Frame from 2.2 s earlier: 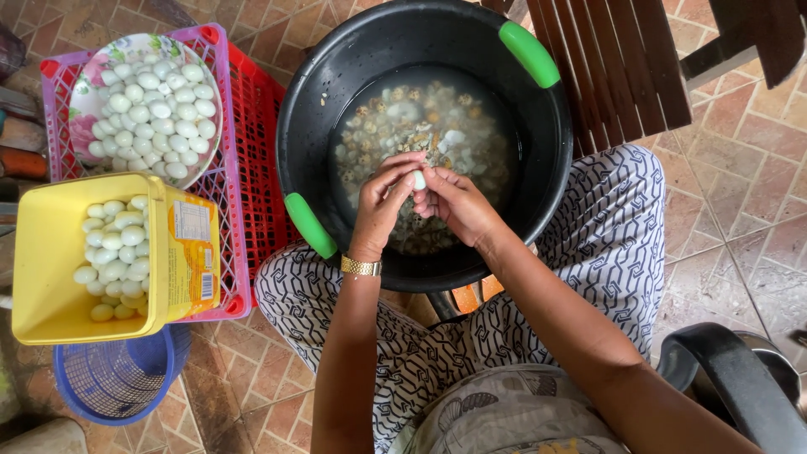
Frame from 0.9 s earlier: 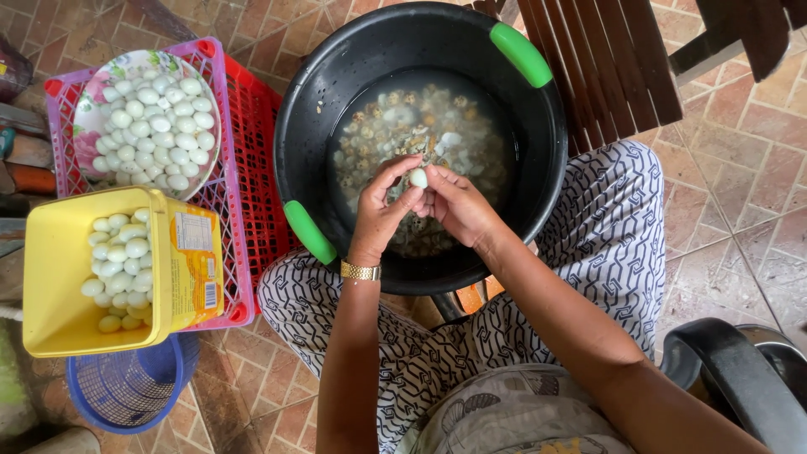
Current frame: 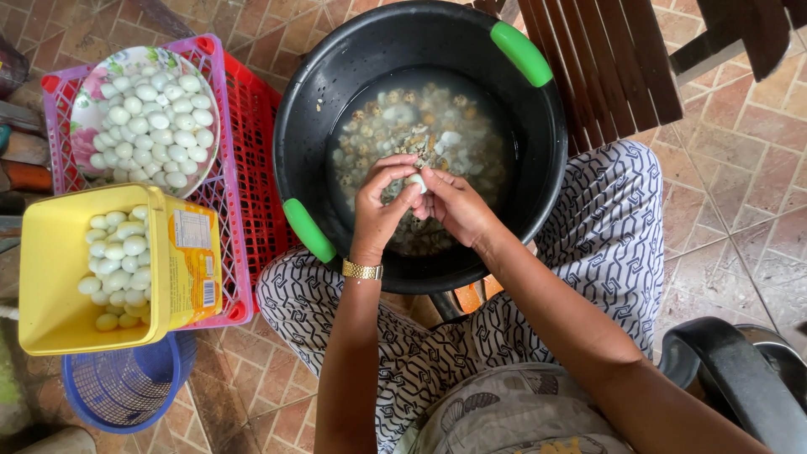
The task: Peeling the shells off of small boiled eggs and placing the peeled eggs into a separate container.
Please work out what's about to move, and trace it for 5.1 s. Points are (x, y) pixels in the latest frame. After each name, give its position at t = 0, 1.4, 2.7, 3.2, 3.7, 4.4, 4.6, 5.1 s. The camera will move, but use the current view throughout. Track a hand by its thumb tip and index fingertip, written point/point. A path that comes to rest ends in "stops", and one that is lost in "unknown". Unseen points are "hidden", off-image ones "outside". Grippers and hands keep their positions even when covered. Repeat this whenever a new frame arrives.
left hand: (423, 188)/(419, 172) (379, 169)/(380, 188) (420, 179)/(412, 158) (429, 182)/(423, 162) stops
right hand: (427, 167)/(412, 183) (436, 172)/(410, 157) (417, 171)/(419, 165) stops

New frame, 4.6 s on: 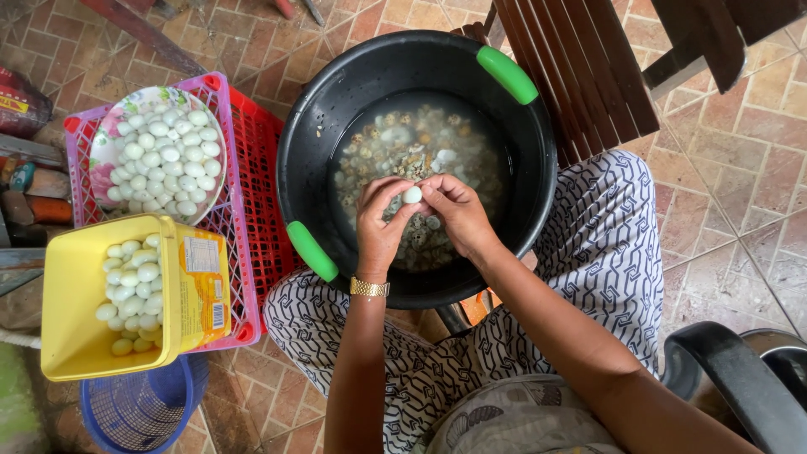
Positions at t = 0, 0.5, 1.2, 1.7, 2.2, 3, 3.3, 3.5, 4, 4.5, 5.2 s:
small white boiled quail egg: (412, 194) (411, 195) (410, 195) (407, 194) (406, 194) (383, 194) (398, 194) (394, 190) (400, 196) stops
left hand: (422, 201)/(413, 182) (422, 203)/(414, 183) (418, 204)/(417, 180) (412, 202)/(413, 181) (404, 201)/(414, 183) (379, 193)/(381, 181) (399, 204)/(393, 183) (396, 198)/(390, 177) (407, 206)/(404, 176) (404, 200)/(404, 178) (390, 196)/(402, 180)
right hand: (421, 186)/(417, 186) (420, 188)/(418, 187) (414, 192)/(418, 190) (414, 193)/(416, 190) (418, 188)/(418, 191) (460, 193)/(466, 194) (404, 179)/(403, 178) (408, 177)/(401, 189) (411, 185)/(400, 184) (411, 190)/(401, 188) (411, 190)/(400, 191)

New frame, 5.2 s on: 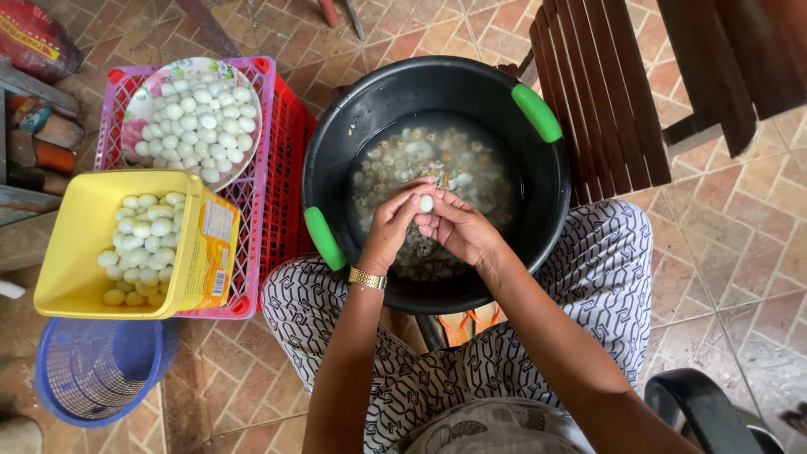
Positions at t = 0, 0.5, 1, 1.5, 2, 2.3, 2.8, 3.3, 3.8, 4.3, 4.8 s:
small white boiled quail egg: (426, 203) (429, 205) (432, 205) (428, 210) (435, 203) (453, 210) (447, 216) (433, 233) (421, 242) (386, 255) (364, 264)
left hand: (419, 194)/(433, 182) (421, 200)/(432, 195) (425, 199)/(430, 196) (421, 196)/(424, 195) (391, 177)/(402, 187) (400, 193)/(378, 175) (444, 230)/(425, 183) (445, 241)/(436, 210) (432, 248)/(422, 218) (404, 260)/(388, 231) (390, 272)/(361, 252)
right hand: (436, 196)/(425, 195) (438, 193)/(428, 201) (441, 188)/(429, 205) (438, 195)/(429, 202) (447, 199)/(434, 191) (465, 203)/(448, 196) (463, 213)/(448, 208) (449, 226)/(432, 220) (438, 233)/(422, 228) (434, 266)/(433, 257) (436, 268)/(434, 257)

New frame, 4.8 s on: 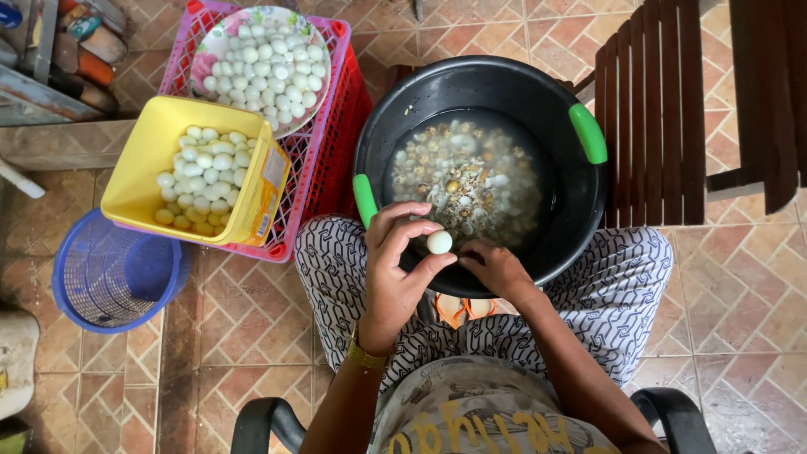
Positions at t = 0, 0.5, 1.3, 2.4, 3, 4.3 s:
small white boiled quail egg: (439, 242) (423, 246) (424, 250) (436, 253) (435, 255) (414, 254)
left hand: (460, 253)/(439, 231) (433, 260)/(433, 225) (444, 260)/(427, 233) (438, 255)/(439, 238) (425, 253)/(433, 241) (407, 257)/(410, 237)
right hand: (462, 261)/(461, 251) (463, 258)/(461, 250) (461, 260)/(458, 252) (450, 246)/(429, 241) (449, 248)/(430, 253) (428, 239)/(403, 263)

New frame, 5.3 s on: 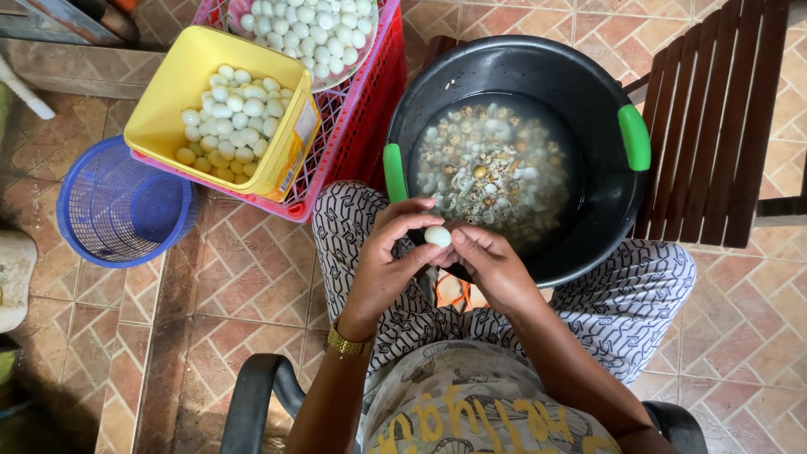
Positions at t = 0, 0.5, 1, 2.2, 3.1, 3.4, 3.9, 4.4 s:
small white boiled quail egg: (438, 236) (441, 239) (445, 236) (489, 169) (483, 133) (439, 133) (421, 126) (397, 75)
left hand: (445, 246)/(443, 218) (452, 250)/(447, 223) (445, 242)/(450, 220) (479, 159)/(495, 171) (504, 205)/(509, 202) (517, 212)/(522, 208) (525, 210)/(529, 209) (522, 219)/(526, 217)
right hand: (457, 227)/(440, 253) (453, 234)/(447, 253) (461, 226)/(449, 243) (490, 182)/(488, 154) (500, 118)/(470, 159) (455, 114)/(431, 157) (440, 129)/(408, 134) (406, 56)/(376, 94)

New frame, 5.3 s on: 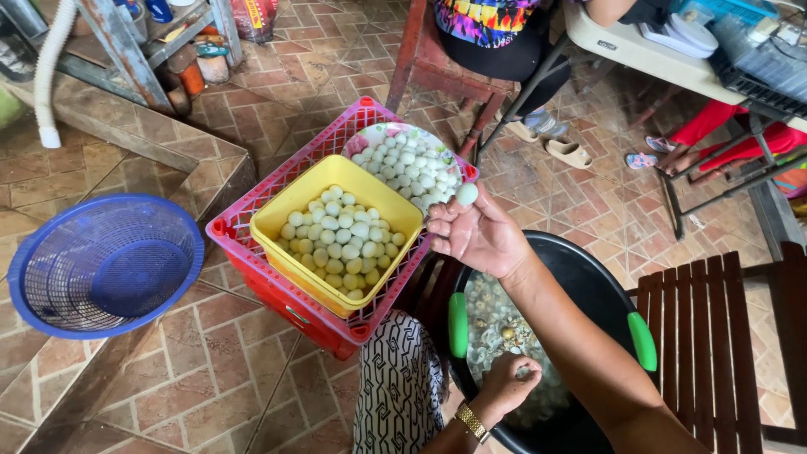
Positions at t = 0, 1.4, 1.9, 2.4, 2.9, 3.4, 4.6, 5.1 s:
left hand: (537, 374)/(536, 374) (533, 368)/(529, 374) (513, 366)/(505, 371) (490, 349)/(482, 350) (493, 340)/(486, 328) (471, 311)/(474, 306) (468, 351)/(466, 344) (497, 324)/(489, 301)
right hand: (479, 181)/(453, 207) (346, 216)/(332, 199) (516, 348)/(521, 344) (500, 370)/(504, 369) (527, 353)/(522, 343) (508, 316)/(508, 316) (509, 360)/(510, 349) (536, 349)/(530, 326)

